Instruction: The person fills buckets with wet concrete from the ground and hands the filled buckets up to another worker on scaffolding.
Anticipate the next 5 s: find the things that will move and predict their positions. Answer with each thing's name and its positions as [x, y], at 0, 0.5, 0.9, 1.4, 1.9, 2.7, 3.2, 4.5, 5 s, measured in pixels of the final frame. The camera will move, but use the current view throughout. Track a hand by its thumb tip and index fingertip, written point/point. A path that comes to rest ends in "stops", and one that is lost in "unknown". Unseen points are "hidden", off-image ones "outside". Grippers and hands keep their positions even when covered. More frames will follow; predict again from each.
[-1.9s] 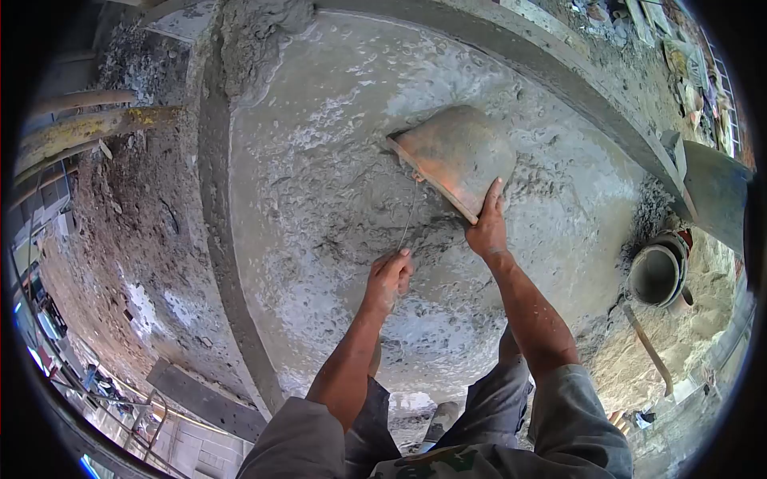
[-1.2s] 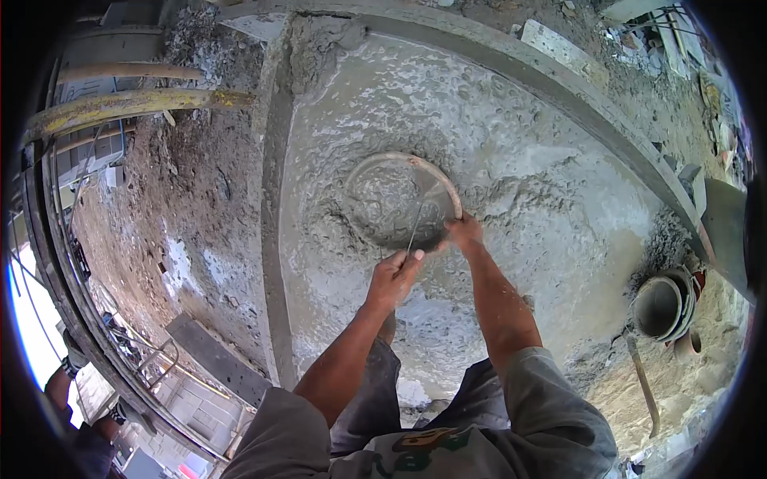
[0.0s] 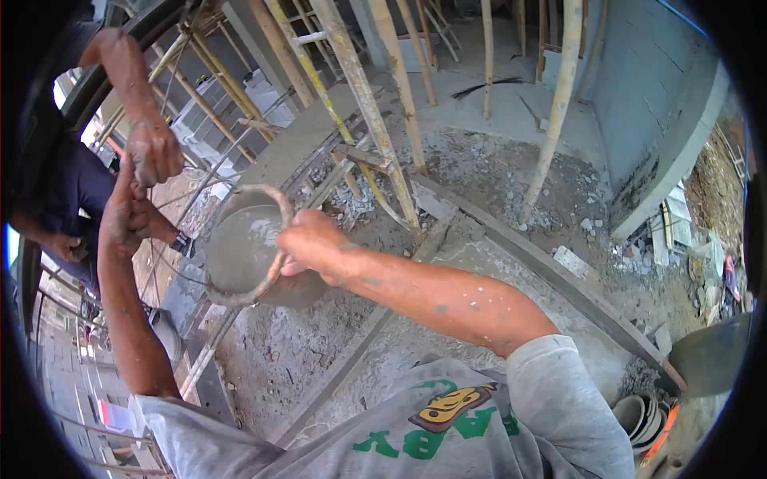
grey cement-coated bucket: [628, 418] [628, 418] [628, 418] [615, 411] [605, 356] [499, 314] [451, 327] hidden hidden
left hand: [128, 162]/[138, 186] [302, 141]/[298, 148] [586, 391]/[578, 392] [610, 405]/[605, 410] [585, 349]/[582, 354] [474, 333]/[471, 338] [459, 311]/[455, 321] unknown
right hand: [285, 242]/[281, 247] [516, 306]/[515, 306] [626, 427]/[633, 422] [632, 409]/[637, 408] [617, 367]/[625, 359] [498, 336]/[513, 318] [463, 345]/[463, 346] unknown

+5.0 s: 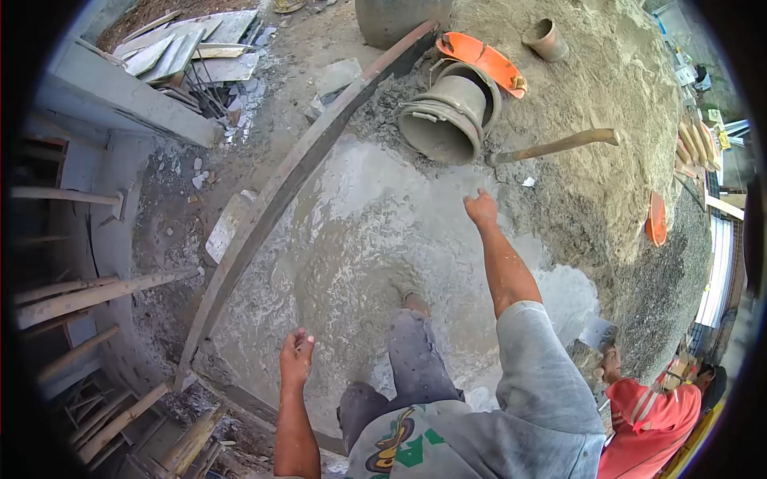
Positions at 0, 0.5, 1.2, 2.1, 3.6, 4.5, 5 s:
grey cement-coated bucket: [440, 129] [436, 131] [432, 240] [330, 283] [322, 383] outside outside
cement-coated bucket with orange patches: hidden [445, 117] [425, 215] [366, 248] stops
left hand: [309, 338]/[302, 332] [325, 302]/[326, 307] [399, 243]/[384, 243] [293, 311]/[304, 327] [308, 401]/[317, 402] outside unknown
right hand: [469, 199]/[481, 191] [464, 146]/[472, 138] [459, 211]/[462, 203] [369, 284]/[372, 276] [330, 362]/[332, 354] outside unknown

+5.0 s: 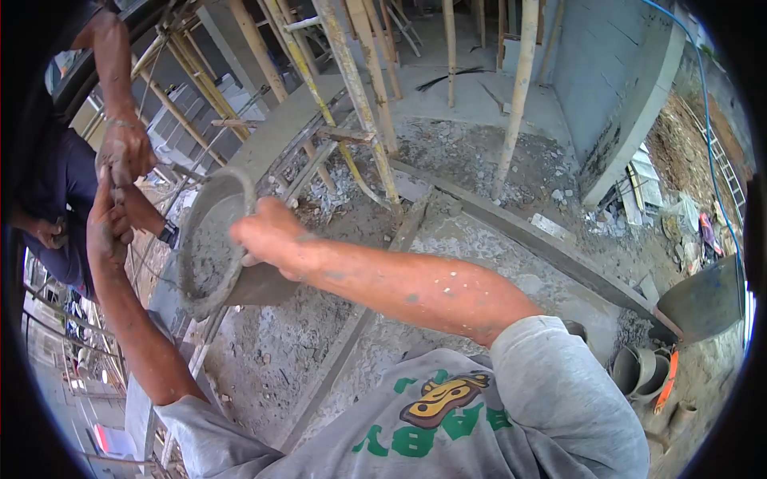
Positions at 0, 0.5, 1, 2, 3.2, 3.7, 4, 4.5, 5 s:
cement-coated bucket with orange patches: [575, 332] [575, 332] [578, 350] [569, 320] [356, 273] [229, 230] hidden hidden hidden
left hand: [108, 184]/[111, 176] [316, 180]/[302, 171] [556, 320]/[557, 306] [544, 339]/[538, 346] [303, 212]/[308, 228] [112, 155]/[120, 148] unknown
right hand: [241, 234]/[242, 232] [526, 326]/[530, 325] [571, 366]/[583, 372] [567, 346]/[580, 331] [406, 288]/[404, 284] [249, 215]/[256, 213] unknown

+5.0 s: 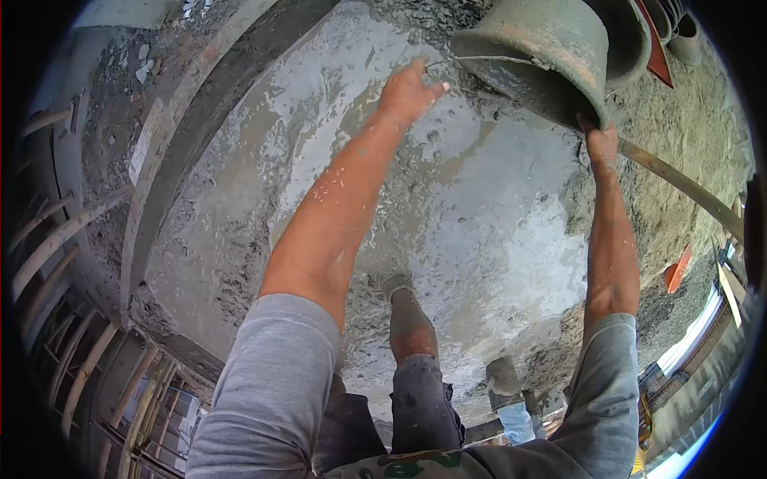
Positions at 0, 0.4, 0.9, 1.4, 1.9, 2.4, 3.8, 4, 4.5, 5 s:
grey cement-coated bucket with wire handle: [536, 60] [425, 88] [274, 212] [235, 340] [240, 352] [232, 370] hidden hidden hidden hidden
cement-coated bucket with yellow handle: [623, 38] [623, 38] [623, 38] [623, 38] [623, 38] [623, 38] [623, 38] [623, 38] [623, 38] [602, 24]
left hand: [444, 84]/[420, 61] [357, 183]/[368, 215] [275, 293]/[282, 312] [254, 390]/[261, 399] [247, 386]/[260, 390] [219, 413]/[230, 420] outside outside [224, 450]/[226, 439] [321, 330]/[319, 329]
right hand: [579, 117]/[591, 98] [448, 158]/[479, 109] [337, 246]/[324, 205] [279, 358]/[262, 334] [266, 331]/[269, 320] [268, 342]/[270, 332] outside/[264, 471] outside/[454, 473] [542, 327]/[538, 320] [628, 74]/[644, 81]

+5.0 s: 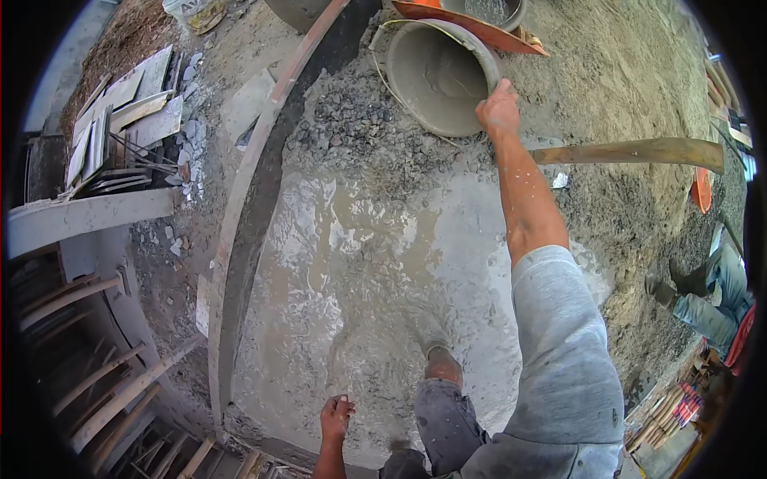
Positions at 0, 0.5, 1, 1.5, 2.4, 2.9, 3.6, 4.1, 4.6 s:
cement-coated bucket with yellow handle: [440, 75] [462, 247] [456, 258] [363, 375] outside outside [581, 357] [506, 388] [463, 455]
cement-coated orange bucket with yellow handle: hidden [464, 200] [462, 213] [454, 262] stops
left hand: [343, 397]/[346, 397] [370, 306]/[343, 284] [416, 299]/[420, 307] outside/[371, 474] outside outside [543, 388]/[544, 398] [477, 437]/[476, 445] outside
right hand: [484, 101]/[502, 91] [510, 241]/[522, 222] [500, 250]/[508, 240] [423, 398]/[441, 369] outside outside [575, 376]/[596, 362] [518, 405]/[523, 388] [491, 441]/[495, 433]

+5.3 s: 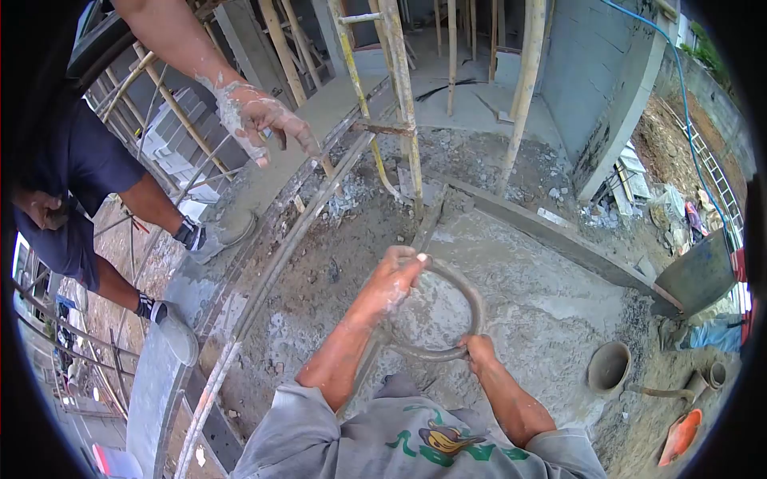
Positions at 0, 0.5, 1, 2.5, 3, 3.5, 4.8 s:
cement-coated bucket with yellow handle: [429, 309] [285, 213] hidden hidden hidden hidden hidden
cement-coated orange bucket with yellow handle: [609, 368] [609, 368] [609, 368] [589, 415] [521, 371] [488, 352] hidden
left hand: [425, 260]/[413, 258] [170, 103]/[183, 111] [338, 167]/[339, 163] [563, 406]/[554, 411] [481, 374]/[473, 378] [504, 348]/[494, 355] [187, 149]/[175, 153]
right hand: [460, 341]/[460, 340] [315, 213]/[316, 206] [546, 369]/[544, 371] [574, 424]/[588, 423] [502, 396]/[520, 388] [495, 381]/[493, 381] [462, 269]/[465, 260]

